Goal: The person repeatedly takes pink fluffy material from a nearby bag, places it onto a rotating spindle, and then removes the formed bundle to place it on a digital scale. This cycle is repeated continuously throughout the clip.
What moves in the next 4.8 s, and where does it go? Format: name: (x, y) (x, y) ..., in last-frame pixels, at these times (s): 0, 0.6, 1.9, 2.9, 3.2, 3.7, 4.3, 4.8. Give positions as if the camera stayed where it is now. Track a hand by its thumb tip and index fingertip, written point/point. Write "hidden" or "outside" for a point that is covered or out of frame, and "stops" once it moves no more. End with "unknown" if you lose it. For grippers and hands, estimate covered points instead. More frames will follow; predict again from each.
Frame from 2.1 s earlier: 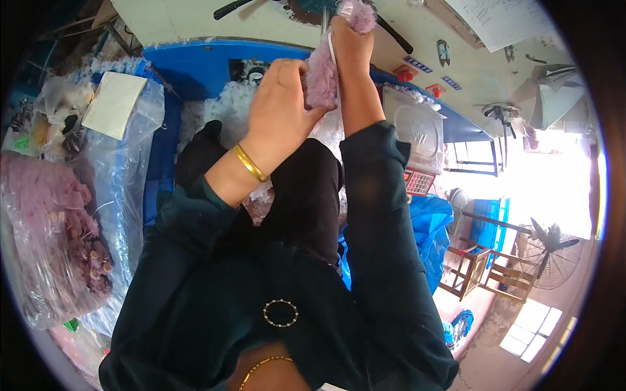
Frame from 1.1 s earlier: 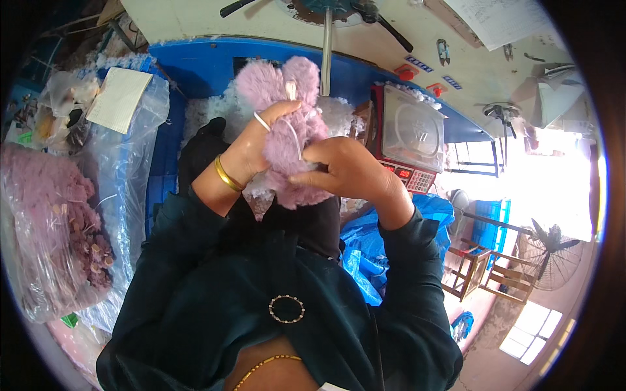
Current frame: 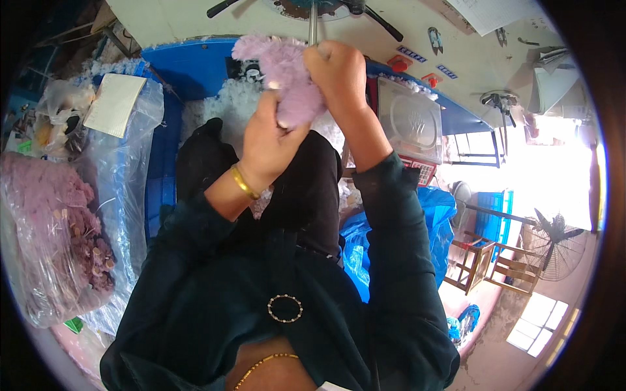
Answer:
pink plush bunny doll: (290, 78) (286, 77) (260, 78) (267, 43) (272, 78) (266, 56) (269, 60) (291, 69)
left hand: (306, 119)/(285, 100) (308, 82)/(307, 67) (262, 88)/(283, 75) (287, 62)/(289, 45) (259, 89)/(275, 78) (271, 70)/(279, 60) (282, 85)/(281, 69) (274, 90)/(273, 68)
right hand: (308, 56)/(315, 64) (301, 35)/(311, 40) (287, 46)/(297, 53) (302, 38)/(312, 47) (311, 68)/(319, 85) (256, 68)/(290, 61) (272, 88)/(304, 64) (264, 100)/(299, 71)

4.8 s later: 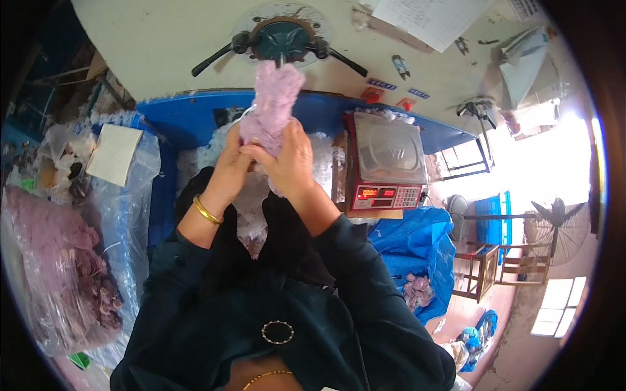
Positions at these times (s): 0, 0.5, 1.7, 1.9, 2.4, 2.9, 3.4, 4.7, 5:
pink plush bunny doll: (268, 117) (284, 105) (383, 148) (383, 148) (346, 187) hidden hidden hidden hidden
pink plush bunny doll: hidden hidden hidden hidden hidden (92, 273) (157, 211) (257, 197) (267, 181)
left hand: (252, 142)/(250, 121) (281, 74)/(270, 85) (236, 202)/(241, 205) (240, 207)/(246, 209) (241, 221)/(239, 218) (106, 264)/(102, 266) (157, 237)/(156, 224) (264, 181)/(270, 165) (271, 152)/(270, 135)
right hand: (245, 152)/(272, 121) (283, 58)/(291, 73) (420, 134)/(430, 144) (395, 130)/(402, 137) (349, 215)/(339, 197) (382, 205)/(385, 196) (217, 205)/(210, 183) (277, 237)/(268, 210) (267, 218)/(261, 189)

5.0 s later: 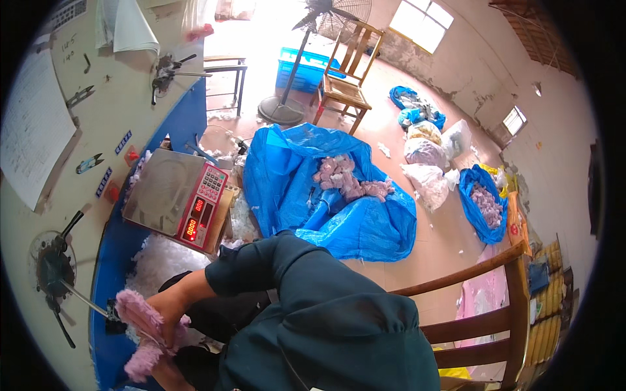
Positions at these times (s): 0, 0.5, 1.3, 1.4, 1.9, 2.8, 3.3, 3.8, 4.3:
pink plush bunny doll: (147, 330) (116, 339) (84, 326) (88, 317) (101, 323) (106, 322) (119, 331) (129, 342) (101, 318)
right hand: (167, 347)/(148, 340) (134, 339)/(124, 329) (99, 317)/(86, 301) (92, 308)/(85, 298) (91, 314)/(91, 300) (81, 298)/(87, 294) (121, 336)/(125, 337) (119, 340)/(117, 330) (90, 314)/(89, 306)

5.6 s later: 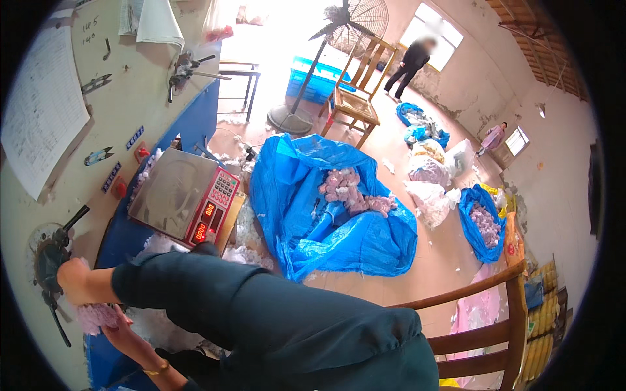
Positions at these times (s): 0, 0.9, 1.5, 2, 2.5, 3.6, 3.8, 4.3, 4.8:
pink plush bunny doll: (96, 313) (88, 307) (89, 324) (79, 310) (96, 323) (85, 328) (86, 324) (89, 326) (88, 332)
left hand: (112, 311)/(113, 311) (87, 312)/(86, 301) (111, 323)/(103, 314) (98, 313)/(96, 306) (100, 328)/(94, 319) (113, 317)/(102, 308) (108, 317)/(98, 308) (96, 335)/(97, 314) (98, 346)/(99, 325)
right hand: (79, 298)/(78, 291) (74, 296)/(77, 292) (92, 309)/(93, 304) (80, 302)/(81, 298) (87, 312)/(87, 305) (95, 341)/(95, 313) (97, 334)/(100, 310) (102, 340)/(101, 320) (92, 335)/(99, 320)

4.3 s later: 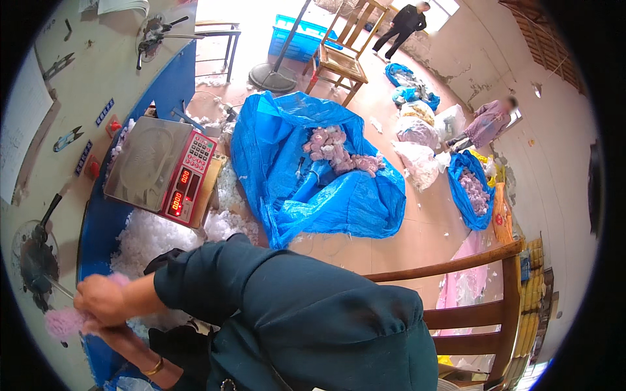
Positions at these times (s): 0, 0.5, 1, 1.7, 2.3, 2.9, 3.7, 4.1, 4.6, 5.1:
pink plush bunny doll: (80, 317) (79, 324) (79, 312) (154, 156) (156, 159) (195, 201) hidden hidden hidden hidden
pink plush bunny doll: hidden hidden hidden hidden hidden hidden outside outside (125, 346) (150, 334)
left hand: (88, 325)/(87, 302) (90, 338)/(89, 313) (92, 324)/(94, 308) (144, 322)/(149, 309) (164, 315)/(169, 310) (186, 351)/(177, 355) outside outside (168, 347)/(150, 348) (148, 341)/(151, 328)
right hand: (93, 330)/(90, 309) (83, 327)/(88, 309) (84, 325)/(90, 306) (141, 167)/(143, 155) (141, 151)/(151, 139) (208, 216)/(189, 208) (174, 242)/(163, 241) (176, 272)/(166, 272) (154, 359)/(136, 355) (140, 332)/(126, 324)

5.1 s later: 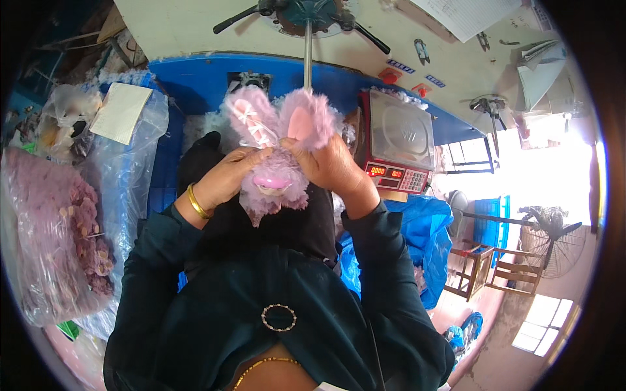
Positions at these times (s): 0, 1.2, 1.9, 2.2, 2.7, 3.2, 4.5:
pink plush bunny doll: (276, 161) (296, 111) (300, 95) (327, 111) (309, 92) (305, 122) (295, 69)
left hand: (264, 156)/(275, 159) (296, 90)/(298, 75) (288, 84)/(295, 80) (294, 112)/(295, 94) (307, 109)/(292, 94) (279, 102)/(294, 100) (289, 66)/(292, 77)
right hand: (284, 152)/(287, 132) (319, 108)/(321, 89) (320, 61)/(330, 55) (318, 97)/(324, 88) (320, 45)/(327, 42) (317, 126)/(298, 117) (299, 32)/(311, 38)

